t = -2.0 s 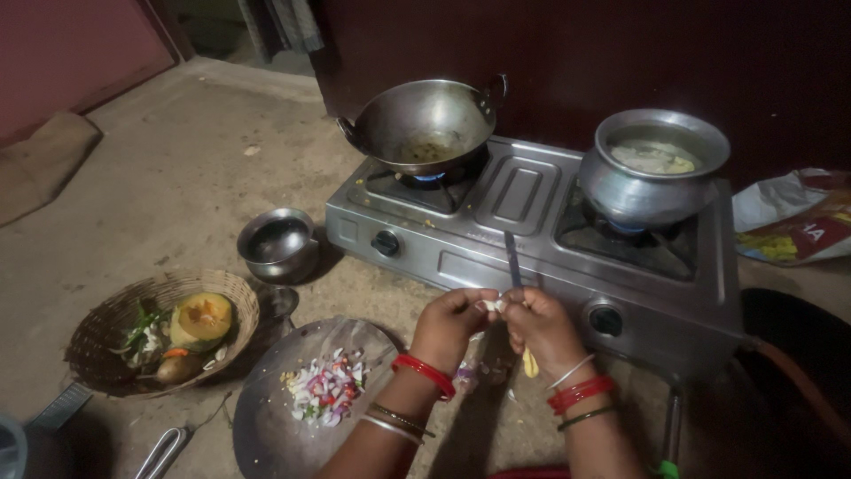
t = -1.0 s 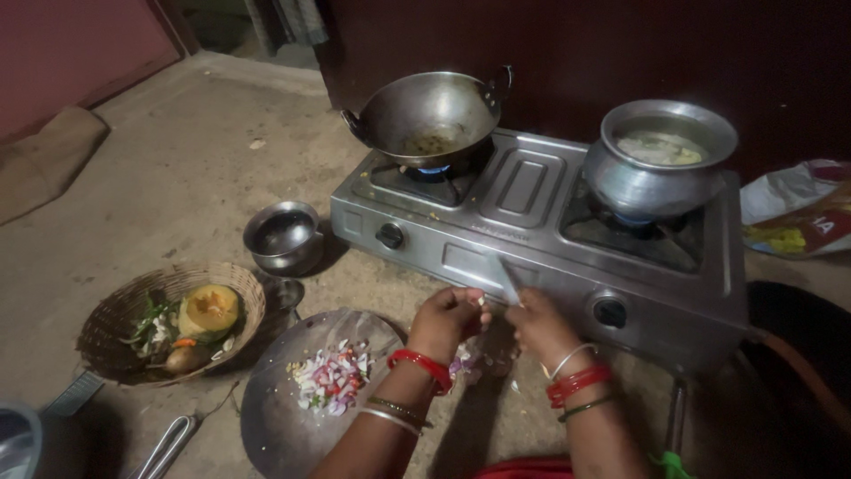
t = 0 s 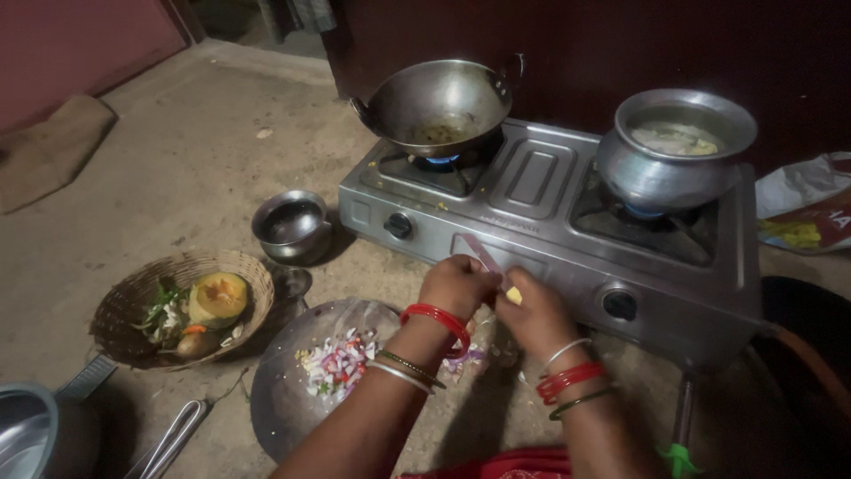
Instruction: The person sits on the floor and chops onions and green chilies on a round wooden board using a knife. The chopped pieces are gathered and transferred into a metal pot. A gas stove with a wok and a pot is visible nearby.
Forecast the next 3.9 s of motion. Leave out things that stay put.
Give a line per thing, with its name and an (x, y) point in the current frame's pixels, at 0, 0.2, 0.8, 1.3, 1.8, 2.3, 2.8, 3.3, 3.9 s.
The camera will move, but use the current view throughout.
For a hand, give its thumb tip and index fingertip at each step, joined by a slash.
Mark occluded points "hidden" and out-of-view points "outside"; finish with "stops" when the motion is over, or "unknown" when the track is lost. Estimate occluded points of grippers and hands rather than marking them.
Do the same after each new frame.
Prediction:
yellow-handled knife: (497, 275) (497, 275) (500, 273) (487, 272) (484, 270) (451, 296) (322, 326) (379, 319) (374, 310)
left hand: (499, 277)/(488, 281) (501, 277)/(490, 282) (495, 273)/(491, 288) (496, 275)/(487, 288) (492, 273)/(482, 288) (442, 281)/(436, 297) (318, 331)/(328, 328) (316, 330)/(314, 328) (337, 326)/(336, 326)
right hand: (496, 296)/(503, 284) (499, 294)/(502, 286) (500, 295)/(506, 282) (492, 292)/(497, 283) (492, 295)/(499, 285) (439, 306)/(457, 301) (308, 361)/(339, 338) (379, 338)/(393, 326) (373, 327)/(386, 321)

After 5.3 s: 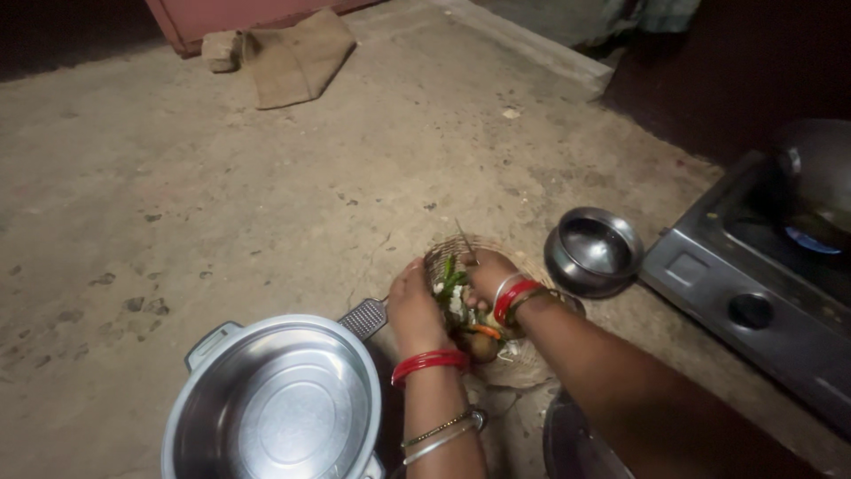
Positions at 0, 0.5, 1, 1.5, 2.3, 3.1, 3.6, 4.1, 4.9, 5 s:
yellow-handled knife: (467, 245) (441, 248) (540, 281) (717, 339) outside outside outside outside outside outside
green chili: (449, 271) (446, 274) (510, 265) (680, 346) (739, 421) (643, 465) (627, 442) (627, 441) (622, 432) (624, 432)
left hand: (416, 261)/(433, 258) (412, 259)/(439, 264) (437, 257)/(461, 259) (655, 307)/(674, 327) (721, 429)/(721, 434) (635, 451)/(623, 443) (613, 448)/(603, 436) (611, 447)/(608, 438) (599, 446)/(593, 435) (600, 447)/(594, 436)
right hand: (469, 268)/(459, 259) (458, 273)/(462, 276) (527, 283)/(528, 277) (697, 374)/(683, 381) outside (713, 476)/outside (701, 474)/outside (693, 472)/outside (680, 464)/outside (684, 464)/outside

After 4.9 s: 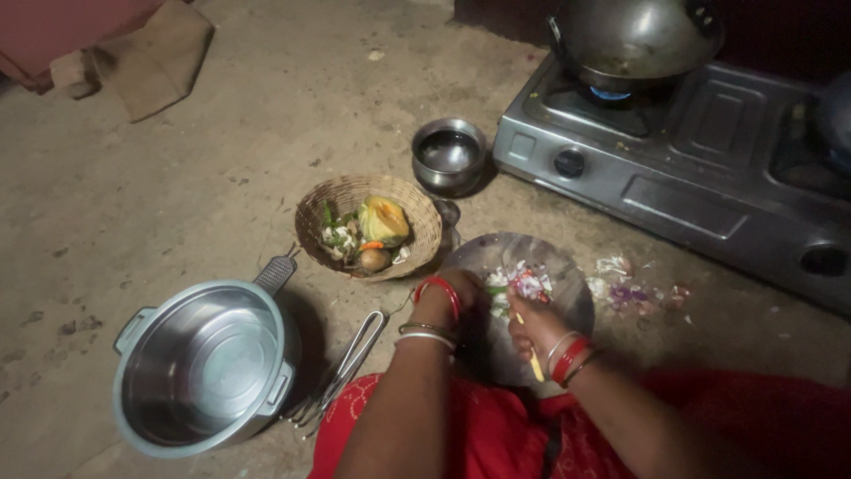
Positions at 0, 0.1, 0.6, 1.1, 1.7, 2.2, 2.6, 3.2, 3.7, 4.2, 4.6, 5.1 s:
left hand: (478, 306)/(477, 301) (478, 306)/(478, 301) (483, 314)/(483, 309) (488, 308)/(485, 303) (483, 310)/(481, 304) (484, 309)/(486, 305) (488, 295)/(484, 289) (491, 302)/(489, 299) (498, 300)/(496, 299) stops

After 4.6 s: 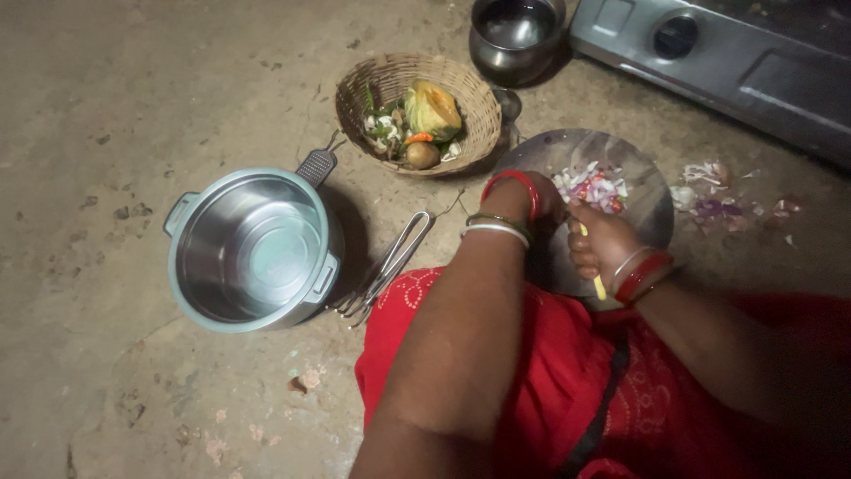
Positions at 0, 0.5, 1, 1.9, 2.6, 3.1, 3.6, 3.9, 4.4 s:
left hand: (559, 207)/(555, 207) (560, 208)/(556, 210) (560, 211)/(556, 215) (555, 216)/(550, 221) (556, 216)/(552, 223) (556, 213)/(552, 220) (552, 217)/(546, 223) (550, 209)/(544, 217) (567, 211)/(562, 222)

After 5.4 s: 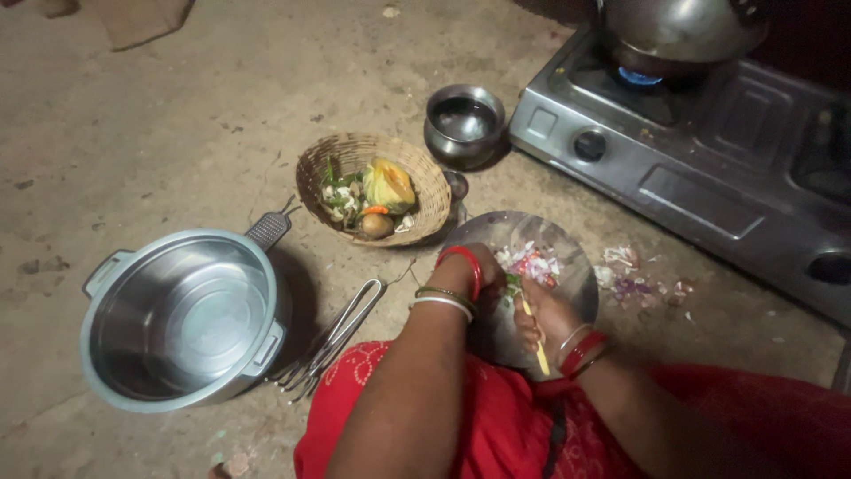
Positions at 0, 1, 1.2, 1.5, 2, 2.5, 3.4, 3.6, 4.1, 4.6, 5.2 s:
left hand: (498, 285)/(487, 282) (510, 289)/(508, 295) (505, 288)/(498, 287) (502, 283)/(491, 274) (510, 291)/(506, 296) (504, 287)/(498, 290) (507, 291)/(496, 289) (506, 286)/(492, 279) (501, 295)/(496, 286) stops

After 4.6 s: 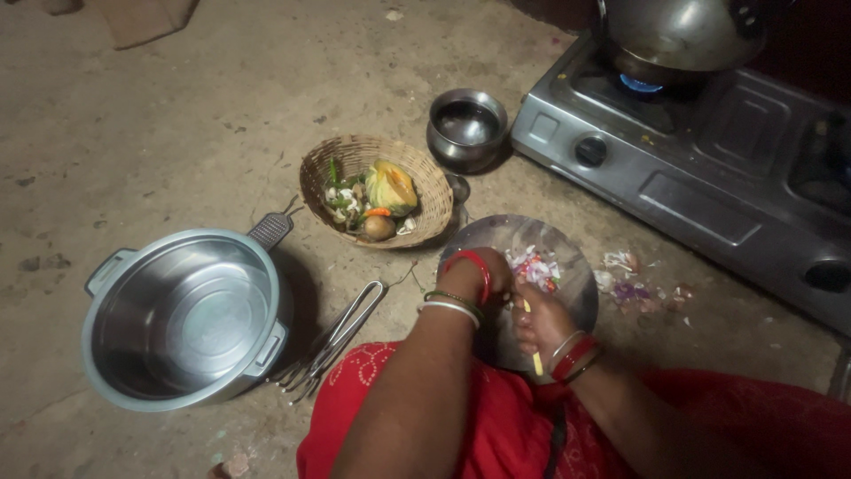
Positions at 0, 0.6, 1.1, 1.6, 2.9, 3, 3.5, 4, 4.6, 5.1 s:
yellow-handled knife: (528, 311) (521, 313) (524, 314) (521, 275) (582, 261) (579, 260) (600, 257) (639, 283) (639, 283) hidden
round wooden chopping board: (517, 294) (517, 294) (517, 294) (517, 294) (517, 294) (517, 294) (517, 294) (517, 294) (523, 294) (580, 285)
green chili: hidden (512, 286) (514, 292) (517, 298) (517, 298) (517, 298) (517, 298) (517, 298) (520, 297) (566, 283)
left hand: (502, 298)/(499, 288) (498, 297)/(495, 290) (499, 296)/(495, 287) (470, 273)/(462, 268) (522, 243)/(532, 205) (524, 244)/(537, 206) (539, 257)/(551, 214) (507, 249)/(467, 221) (496, 249)/(450, 245) (544, 221)/(523, 221)
right hand: (521, 280)/(521, 302) (530, 278)/(514, 308) (517, 284)/(517, 304) (522, 284)/(530, 273) (573, 271)/(591, 275) (576, 276)/(592, 265) (612, 273)/(611, 272) (588, 274)/(596, 264) (566, 255)/(571, 263) (626, 291)/(629, 282)

